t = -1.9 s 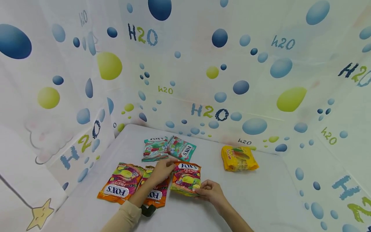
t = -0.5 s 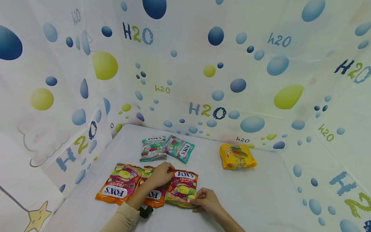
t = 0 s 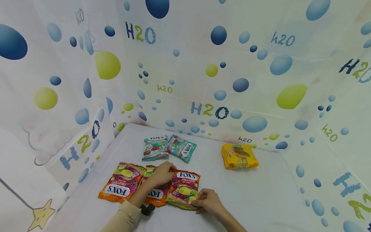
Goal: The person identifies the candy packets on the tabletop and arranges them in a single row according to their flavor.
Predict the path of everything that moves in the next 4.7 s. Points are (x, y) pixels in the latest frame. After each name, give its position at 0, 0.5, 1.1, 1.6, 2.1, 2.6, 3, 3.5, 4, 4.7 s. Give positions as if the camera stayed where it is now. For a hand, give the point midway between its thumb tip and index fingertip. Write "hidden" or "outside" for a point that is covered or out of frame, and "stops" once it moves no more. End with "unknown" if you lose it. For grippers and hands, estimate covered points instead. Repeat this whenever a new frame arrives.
left hand: (171, 172) (172, 172) (170, 167) (164, 162) (162, 162) (159, 160) (157, 159) (152, 158) (148, 156) (144, 153)
right hand: (189, 201) (190, 201) (194, 189) (186, 175) (179, 167) (174, 164) (170, 159) (167, 157) (166, 155) (161, 150)

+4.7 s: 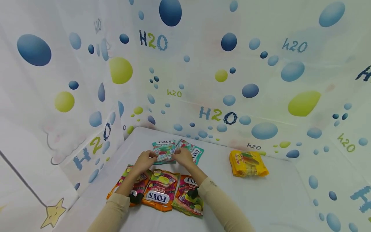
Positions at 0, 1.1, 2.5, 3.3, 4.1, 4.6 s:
teal Fox's mint candy packet: (164, 151) (163, 153) (165, 149) (170, 150) (177, 153) (181, 156)
left hand: (152, 156) (148, 155) (149, 151) (155, 152) (162, 155) (166, 156)
right hand: (169, 154) (168, 156) (170, 151) (176, 152) (183, 155) (187, 157)

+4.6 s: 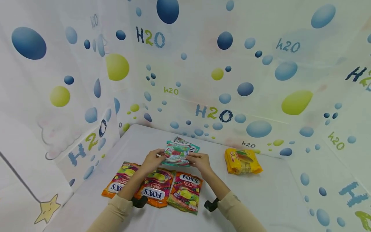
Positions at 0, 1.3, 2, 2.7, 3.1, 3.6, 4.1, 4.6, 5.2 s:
teal Fox's mint candy packet: (177, 153) (185, 160) (191, 165) (196, 169) (199, 173) (203, 176) (208, 181) (211, 186) (215, 193)
left hand: (161, 153) (170, 160) (176, 164) (181, 168) (183, 171) (187, 176) (193, 182) (196, 188) (200, 194)
right hand: (183, 154) (192, 163) (197, 167) (203, 172) (205, 176) (209, 180) (214, 185) (217, 190) (221, 197)

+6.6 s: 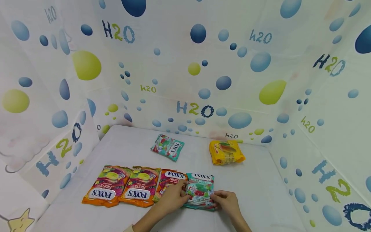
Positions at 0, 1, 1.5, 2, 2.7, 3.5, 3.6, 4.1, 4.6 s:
left hand: (185, 191) (182, 183) (179, 174) (174, 164) (163, 156) stops
right hand: (206, 195) (210, 184) (206, 171) (198, 160) (187, 150) (181, 144) (181, 144) (177, 143) (177, 143)

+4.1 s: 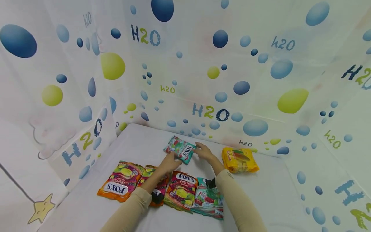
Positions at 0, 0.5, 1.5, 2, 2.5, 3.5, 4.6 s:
teal Fox's mint candy packet: (180, 150) (180, 149) (183, 152) (183, 153) (184, 151) (187, 151) (194, 152)
left hand: (175, 159) (175, 159) (172, 157) (171, 156) (172, 154) (175, 153) (181, 153)
right hand: (190, 146) (189, 145) (188, 150) (187, 151) (188, 150) (192, 150) (199, 151)

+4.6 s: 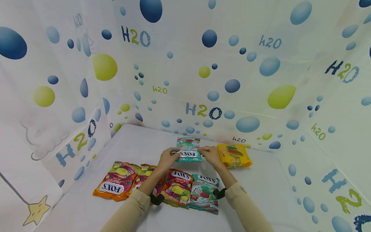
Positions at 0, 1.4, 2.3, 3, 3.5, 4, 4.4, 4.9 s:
teal Fox's mint candy packet: (188, 150) (202, 156) (209, 163) (216, 171) (221, 176) (227, 181) (230, 186) (233, 193)
left hand: (176, 151) (188, 157) (195, 164) (202, 171) (207, 176) (212, 181) (215, 187) (218, 192)
right hand: (193, 149) (208, 157) (215, 164) (223, 171) (228, 176) (233, 182) (237, 188) (240, 193)

